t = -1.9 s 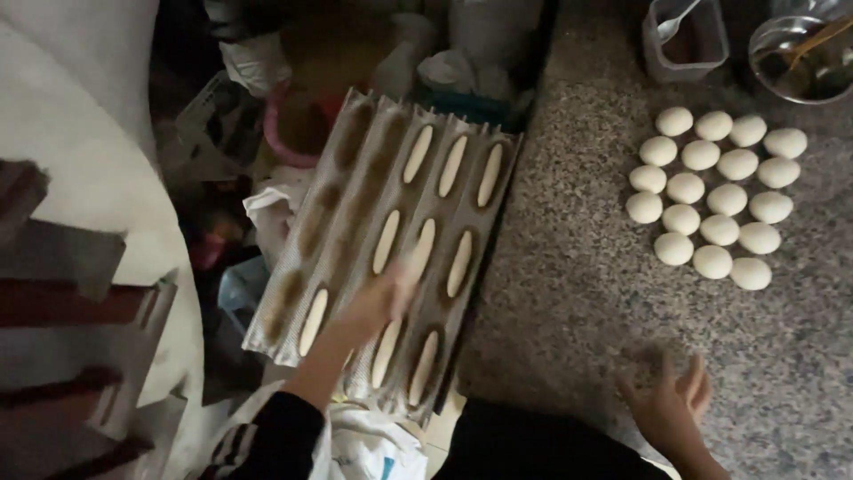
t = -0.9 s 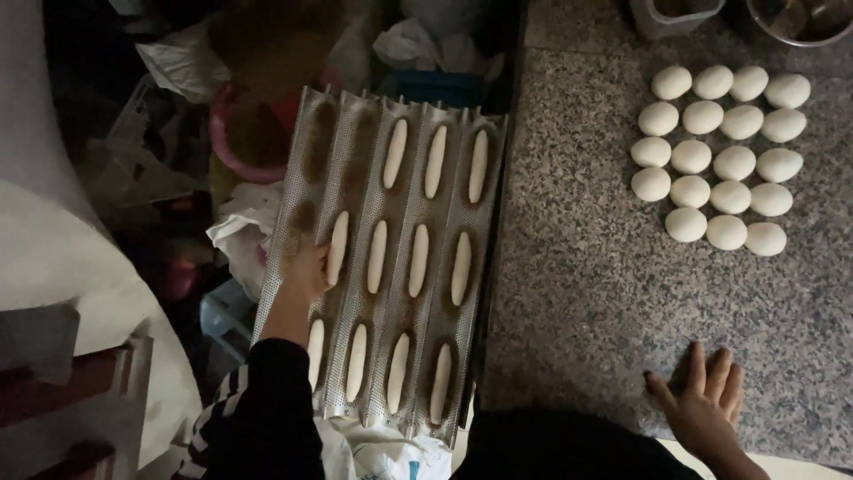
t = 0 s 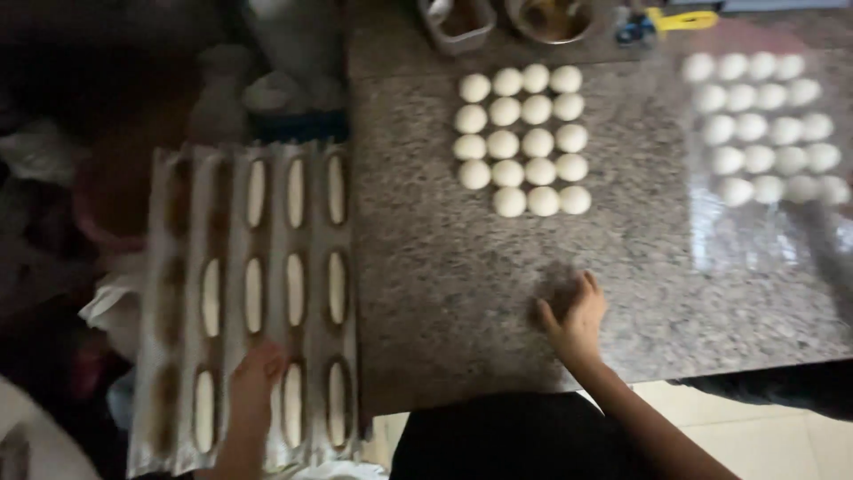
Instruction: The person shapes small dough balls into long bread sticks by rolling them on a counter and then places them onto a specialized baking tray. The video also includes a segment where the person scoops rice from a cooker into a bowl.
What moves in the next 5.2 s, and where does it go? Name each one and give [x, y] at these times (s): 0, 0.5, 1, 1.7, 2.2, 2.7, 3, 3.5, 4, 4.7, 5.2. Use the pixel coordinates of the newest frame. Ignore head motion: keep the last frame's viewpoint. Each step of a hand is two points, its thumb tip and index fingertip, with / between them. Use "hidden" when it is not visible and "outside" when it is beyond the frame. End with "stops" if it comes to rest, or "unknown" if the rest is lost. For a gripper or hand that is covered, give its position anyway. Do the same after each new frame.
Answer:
white dough piece: [475, 175] [475, 175] [467, 178] [650, 310] [679, 293] [723, 276] [719, 297] [701, 345] outside [627, 281] [614, 259]
left hand: [272, 354]/[278, 342] [482, 299]/[489, 292] [455, 172]/[446, 185] [626, 312]/[626, 292] [631, 308]/[635, 298] [697, 255]/[691, 258] [705, 268]/[690, 288] [662, 290]/[680, 321] [567, 318]/[566, 321] [614, 251]/[613, 242] [600, 290]/[607, 261]
right hand: [543, 304]/[582, 274] [566, 224]/[584, 184] [630, 322]/[648, 292] [666, 274]/[612, 297] [689, 267]/[654, 296] [711, 251]/[676, 273] [702, 238]/[695, 278] [700, 280]/[639, 321] [809, 216]/[809, 188] [632, 275]/[625, 244] [603, 307]/[603, 277]

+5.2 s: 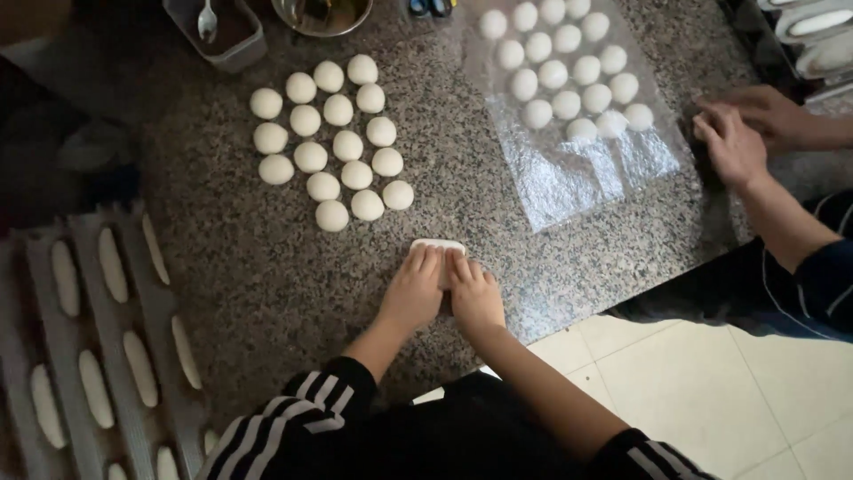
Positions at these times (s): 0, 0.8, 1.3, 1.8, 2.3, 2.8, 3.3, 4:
white dough piece: [439, 253] [436, 256] [433, 262] [445, 277] [432, 267] [431, 275] [429, 278] [430, 285]
left hand: [438, 286]/[440, 254] [436, 276]/[441, 266] [428, 284]/[439, 263] [423, 277]/[437, 266] [427, 291]/[436, 282] [423, 300]/[427, 295] [422, 303]/[428, 294] [420, 316]/[425, 301]
right hand: [457, 296]/[451, 266] [458, 294]/[447, 268] [453, 298]/[443, 265] [466, 288]/[452, 262] [457, 303]/[447, 276] [453, 323]/[443, 285] [453, 321]/[445, 289] [445, 336]/[443, 302]

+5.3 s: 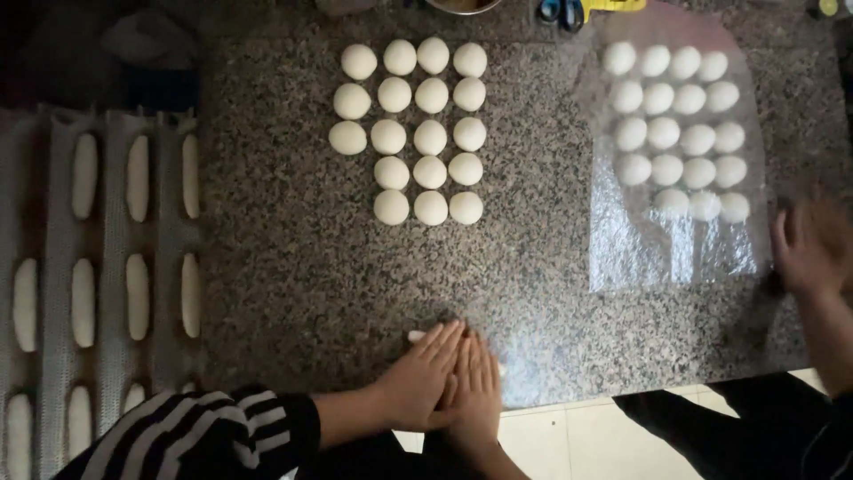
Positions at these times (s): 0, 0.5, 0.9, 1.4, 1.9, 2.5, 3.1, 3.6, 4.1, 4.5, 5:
white dough piece: [453, 351] [458, 353] [475, 334] [499, 310] [470, 379] [400, 411] outside outside [12, 160] [14, 166] [18, 170]
left hand: [473, 400]/[474, 328] [477, 402]/[472, 328] [517, 318]/[508, 257] [528, 296]/[509, 230] [435, 394]/[444, 347] [386, 431]/[393, 404] [1, 302]/outside outside [36, 201]/[28, 194] [13, 187]/[15, 179] [57, 211]/[64, 216]
right hand: [447, 376]/[470, 328] [460, 368]/[465, 336] [491, 300]/[504, 259] [500, 270]/[528, 237] [487, 405]/[516, 355] [412, 417]/[413, 387] [314, 383]/[361, 309] [303, 382]/[350, 303] stops

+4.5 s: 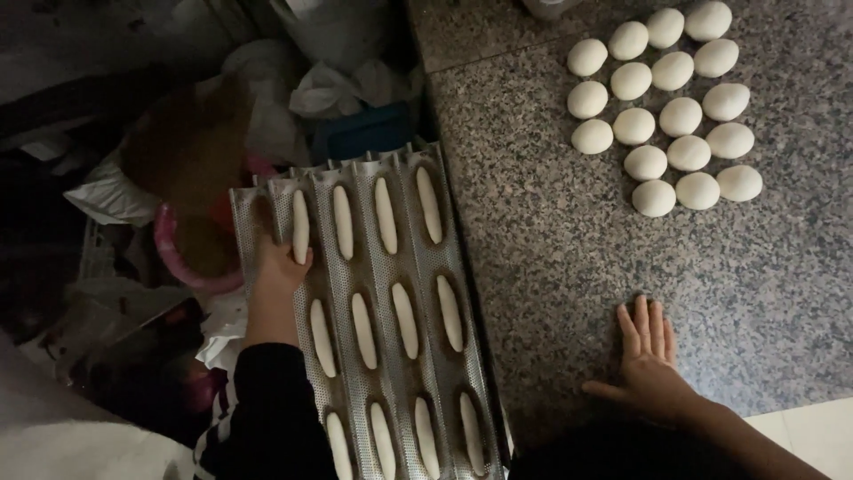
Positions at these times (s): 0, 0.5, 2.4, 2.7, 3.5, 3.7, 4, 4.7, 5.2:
white dough piece: [592, 136] [592, 136] [708, 257] [762, 253] [767, 240] [773, 253] [780, 276] [760, 283] outside
left hand: [298, 244]/[290, 237] [338, 259]/[336, 262] unknown
right hand: [584, 388]/[622, 306] [571, 388]/[619, 310] [830, 236]/[802, 252] outside outside outside outside outside outside

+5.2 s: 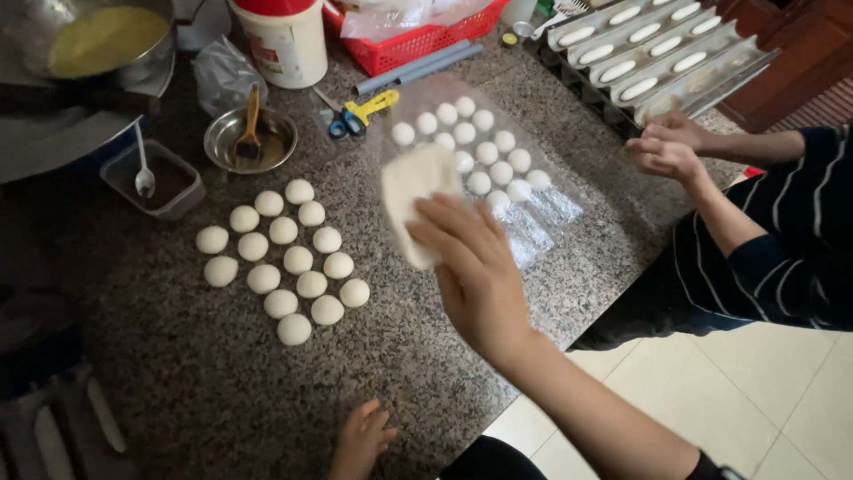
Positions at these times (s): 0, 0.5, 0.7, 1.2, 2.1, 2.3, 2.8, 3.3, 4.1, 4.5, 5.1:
white dough piece: [421, 200] [406, 346] [413, 348] [408, 338] [423, 349] [407, 346] [408, 349] [417, 362] [411, 365] [410, 368] [414, 382]
left hand: [381, 407]/[377, 405] [381, 367]/[383, 363] [398, 333]/[398, 314] [418, 365]/[408, 334] [411, 362]/[412, 335] [411, 378]/[417, 348] [406, 378]/[410, 345] [405, 381]/[408, 355] [411, 395]/[417, 378] [410, 394]/[416, 372] [415, 413]/[414, 414]
right hand: [430, 249]/[413, 228] [437, 376]/[429, 368] [430, 340]/[406, 306] [437, 366]/[419, 337] [443, 349]/[425, 332] [431, 375]/[417, 345] [429, 381]/[419, 348] [438, 376]/[420, 353] [435, 405]/[422, 374] [440, 401]/[423, 373] [430, 408]/[424, 404]

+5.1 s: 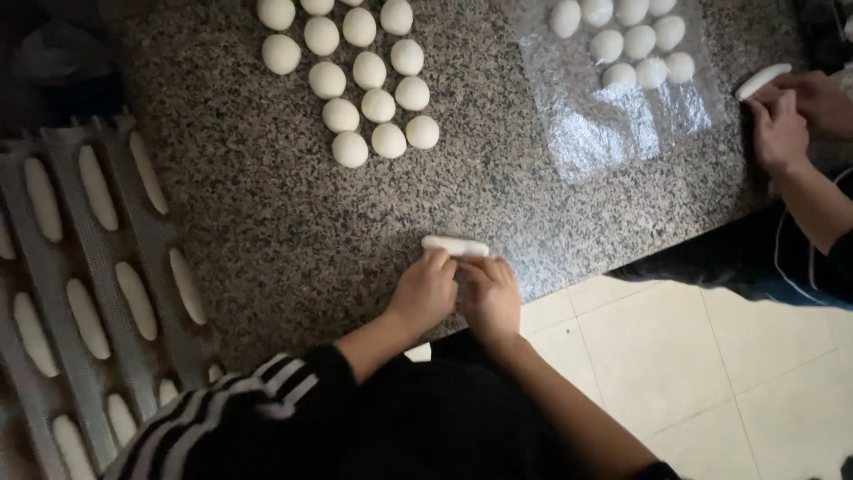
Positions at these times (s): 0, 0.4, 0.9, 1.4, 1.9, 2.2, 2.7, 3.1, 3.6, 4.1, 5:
white dough piece: [456, 247] hidden hidden hidden hidden hidden [463, 286] [467, 294] [159, 380] outside [11, 474]
left hand: [450, 275]/[447, 275] [460, 297]/[453, 243] [472, 249]/[454, 181] [483, 217]/[466, 160] [466, 215]/[456, 164] [484, 271]/[463, 208] [451, 300]/[455, 272] [445, 309]/[451, 299] [147, 418]/[180, 388] outside outside/[23, 471]
right hand: [462, 275]/[458, 270] [439, 283]/[443, 241] [440, 244]/[455, 179] [464, 182]/[483, 147] [451, 199]/[465, 145] [451, 250]/[454, 198] [472, 313]/[469, 273] [471, 307]/[463, 294] [337, 297]/[348, 265] [389, 282]/[387, 245] [411, 295]/[396, 282]

